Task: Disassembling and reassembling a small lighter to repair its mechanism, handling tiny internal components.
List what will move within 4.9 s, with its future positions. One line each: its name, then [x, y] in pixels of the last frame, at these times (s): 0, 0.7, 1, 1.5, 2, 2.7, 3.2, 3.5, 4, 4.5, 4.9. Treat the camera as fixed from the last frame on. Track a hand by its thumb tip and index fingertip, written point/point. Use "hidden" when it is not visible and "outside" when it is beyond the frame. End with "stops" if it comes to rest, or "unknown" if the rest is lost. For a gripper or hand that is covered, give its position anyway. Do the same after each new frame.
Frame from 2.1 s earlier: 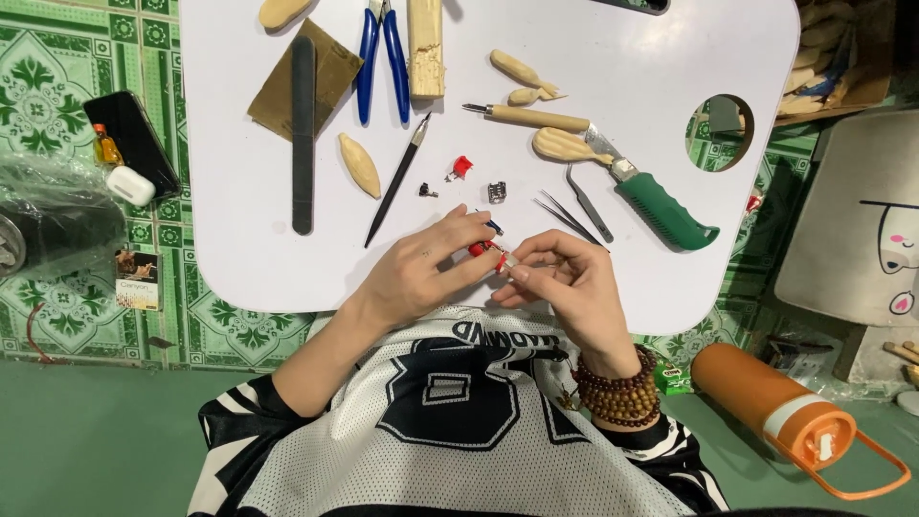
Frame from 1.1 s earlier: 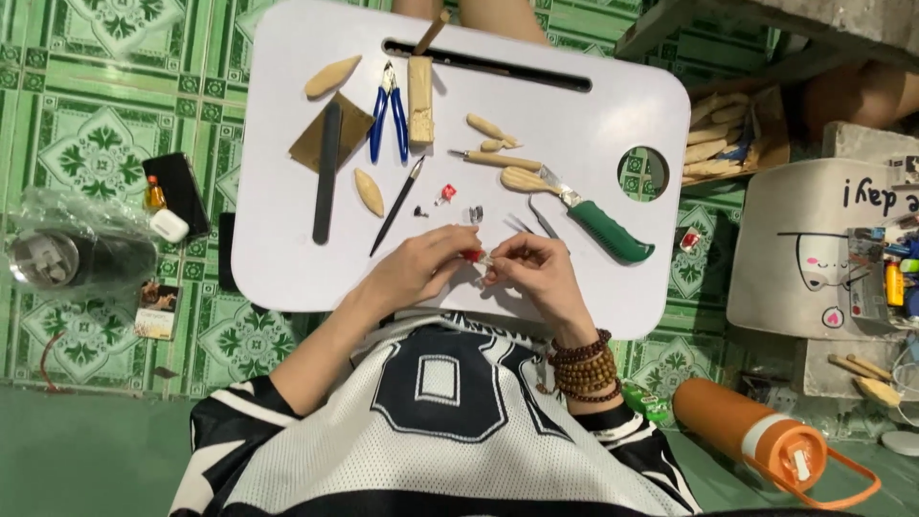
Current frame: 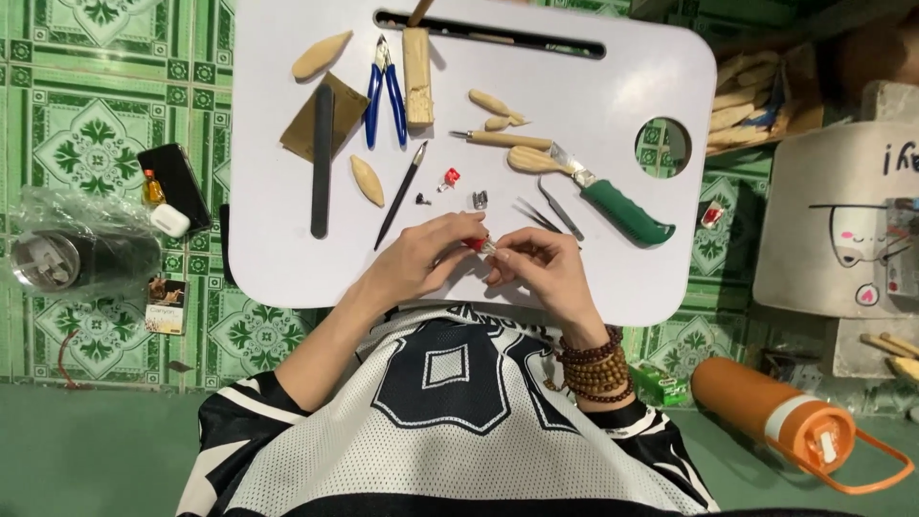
small red and clear lighter body: [481, 246] [480, 256] [478, 266] [474, 266] [473, 268] [473, 272] [498, 289] [516, 280] [528, 293] stops
left hand: [472, 252]/[487, 235] [470, 262]/[485, 247] [472, 271]/[482, 255] [465, 268]/[474, 252] [466, 274]/[474, 256] [462, 275]/[467, 255] [492, 284]/[494, 267] [504, 276]/[515, 258] [518, 292]/[530, 275] stops
right hand: [496, 254]/[493, 249] [493, 258]/[494, 249] [487, 259]/[495, 260] [490, 270]/[493, 259] [482, 269]/[490, 256] [482, 267]/[490, 267] [510, 296]/[518, 272] [526, 290]/[535, 269] [538, 300]/[553, 284] stops

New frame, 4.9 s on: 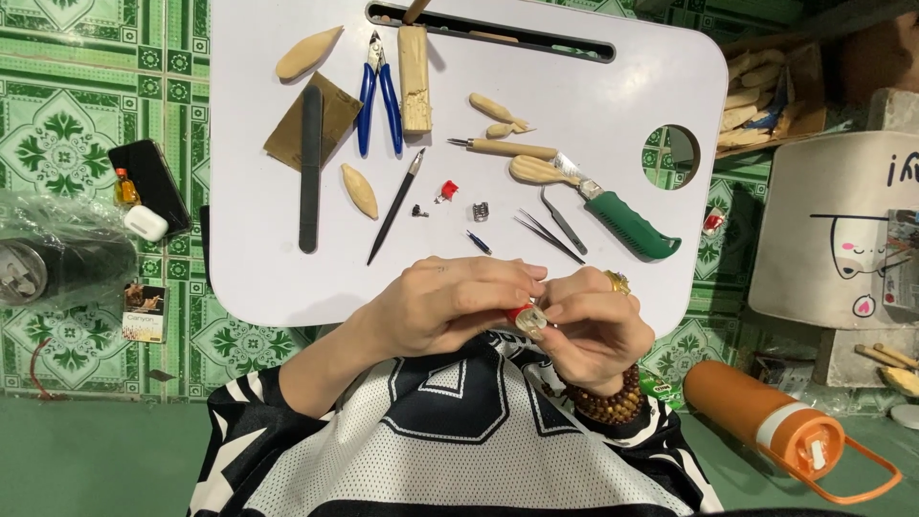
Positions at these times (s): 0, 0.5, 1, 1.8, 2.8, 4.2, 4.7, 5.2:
small red and clear lighter body: [527, 317] [526, 314] [526, 310] [518, 291] [470, 269] [473, 278] [481, 274] [468, 272]
left hand: [515, 316]/[530, 301] [515, 313]/[530, 298] [516, 307]/[529, 293] [515, 292]/[531, 285] [467, 276]/[489, 269] [455, 289]/[479, 277] [454, 285]/[483, 270] [448, 278]/[469, 265]
right hand: [534, 319]/[553, 313] [531, 314]/[551, 309] [533, 309]/[550, 305] [545, 301]/[536, 288] [480, 274]/[482, 271] [491, 287]/[486, 284] [490, 278]/[485, 274] [473, 278]/[472, 277]

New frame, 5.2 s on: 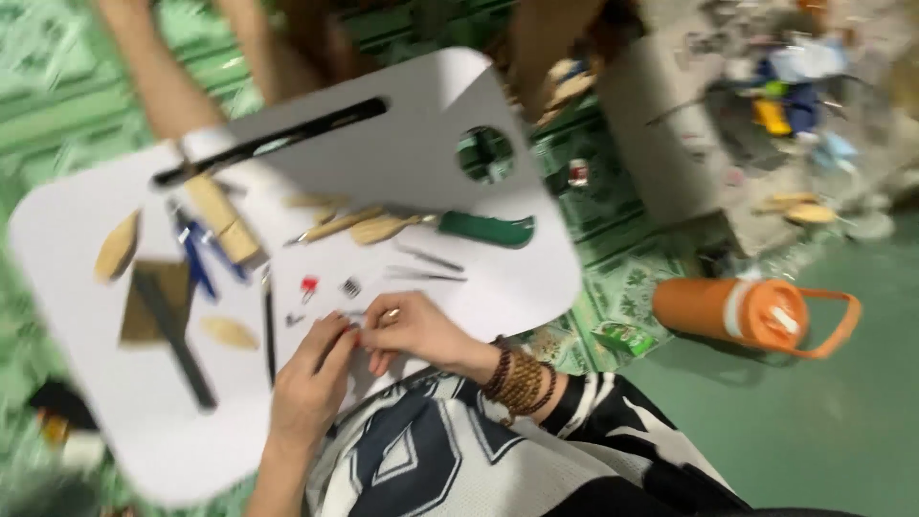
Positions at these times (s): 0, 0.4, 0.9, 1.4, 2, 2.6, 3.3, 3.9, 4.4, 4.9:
small red and clear lighter body: [358, 337] [366, 337] [359, 346] [364, 342] [365, 344] [377, 343] [368, 346] [362, 357] [366, 359] [357, 352]
left hand: [345, 351]/[352, 332] [347, 347]/[361, 328] [339, 354]/[352, 333] [348, 353]/[361, 332] [348, 353]/[356, 334] [351, 360]/[358, 335] [341, 364]/[341, 341] [340, 365]/[344, 346] [341, 367]/[347, 353] [348, 359]/[341, 342]
right hand: [363, 340]/[366, 339] [380, 338]/[383, 333] [377, 339]/[372, 340] [381, 336]/[383, 337] [378, 338]/[377, 340] [393, 335]/[395, 328] [400, 337]/[396, 324] [390, 352]/[389, 346] [390, 354]/[386, 345] [372, 350]/[373, 333]

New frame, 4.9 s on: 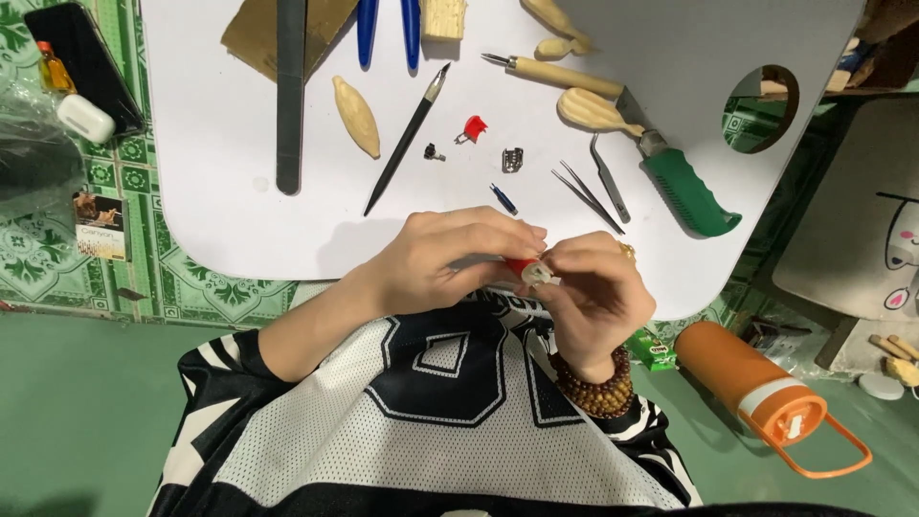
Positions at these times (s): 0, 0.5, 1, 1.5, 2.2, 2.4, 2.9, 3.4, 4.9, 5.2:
left hand: [520, 272]/[533, 254] [527, 272]/[537, 255] [525, 274]/[537, 255] [524, 274]/[538, 257] [525, 271]/[539, 260] [527, 275]/[541, 262] [525, 279]/[542, 265] [525, 276]/[541, 262] [521, 272]/[542, 263] [520, 253]/[543, 259]
right hand: [538, 276]/[556, 261] [535, 279]/[553, 268] [537, 276]/[555, 271] [538, 277]/[557, 273] [544, 277]/[557, 270] [545, 280]/[556, 275] [540, 285]/[555, 280] [536, 285]/[554, 282] [547, 280]/[544, 263] [533, 280]/[538, 261]

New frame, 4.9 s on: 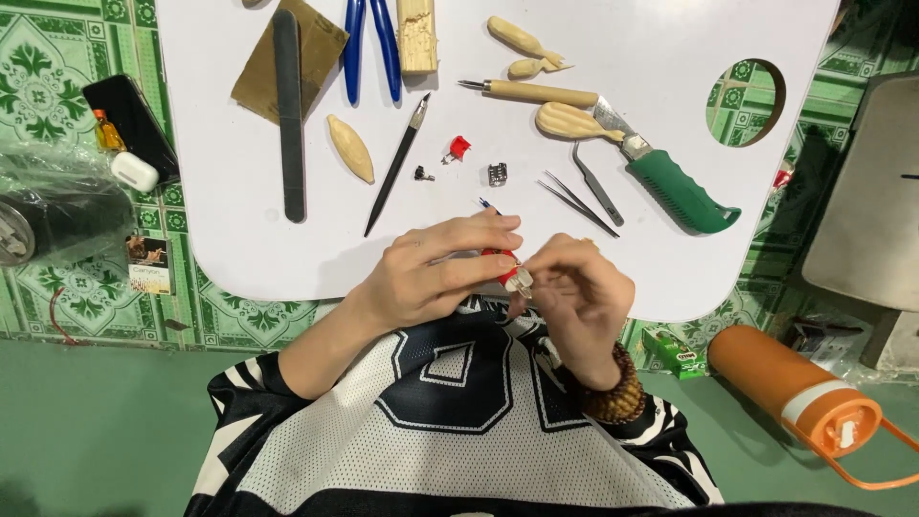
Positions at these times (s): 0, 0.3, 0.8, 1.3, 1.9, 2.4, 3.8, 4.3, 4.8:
small red and clear lighter body: [508, 270] [506, 261] [501, 253] [480, 218] [450, 208] [474, 222] [529, 270] [536, 271] [536, 279]
left hand: [499, 278]/[517, 267] [496, 259]/[519, 264] [492, 259]/[514, 257] [473, 222]/[480, 210] [450, 213]/[459, 190] [473, 231]/[479, 206] [508, 274]/[533, 258] [516, 270]/[540, 257] [518, 274]/[539, 264]
right hand: [532, 283]/[526, 266] [520, 284]/[525, 265] [515, 267]/[529, 274] [521, 262]/[522, 252] [761, 291]/[755, 291] [739, 276]/[747, 279] [549, 271]/[555, 274] [559, 273]/[565, 271] [556, 274]/[554, 289]

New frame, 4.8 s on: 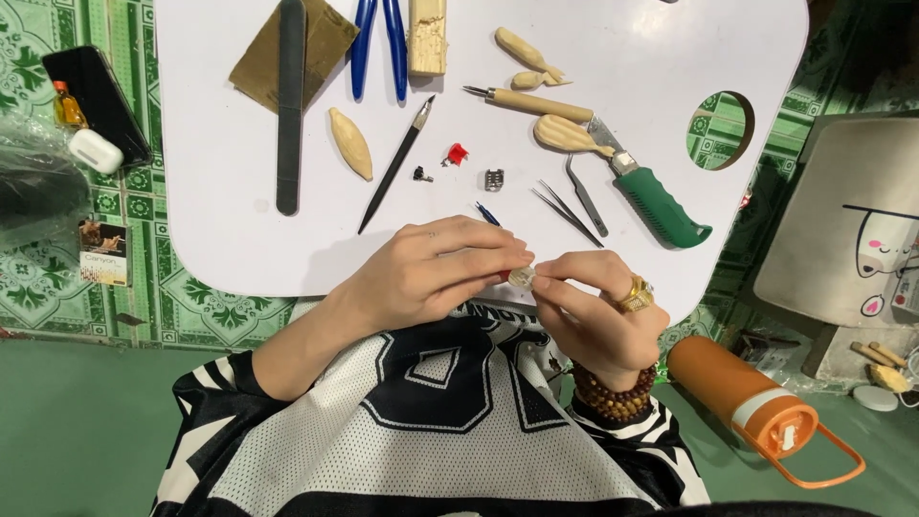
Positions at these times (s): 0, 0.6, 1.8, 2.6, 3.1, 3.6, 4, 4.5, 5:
small red and clear lighter body: [518, 277] [524, 288] [514, 274] [490, 248] [491, 246] [491, 252] [491, 250] [486, 245] [483, 248]
left hand: [502, 272]/[523, 263] [508, 281]/[530, 274] [495, 281]/[518, 262] [473, 251]/[494, 232] [471, 250]/[497, 232] [472, 254]/[495, 236] [473, 256]/[495, 235] [458, 185]/[452, 162] [447, 167]/[447, 167]
right hand: [538, 274]/[535, 287] [539, 284]/[535, 295] [523, 289]/[540, 261] [495, 252]/[508, 246] [496, 247]/[509, 244] [510, 252]/[509, 248] [502, 251]/[506, 237] [515, 256]/[515, 244] [567, 225]/[570, 219]

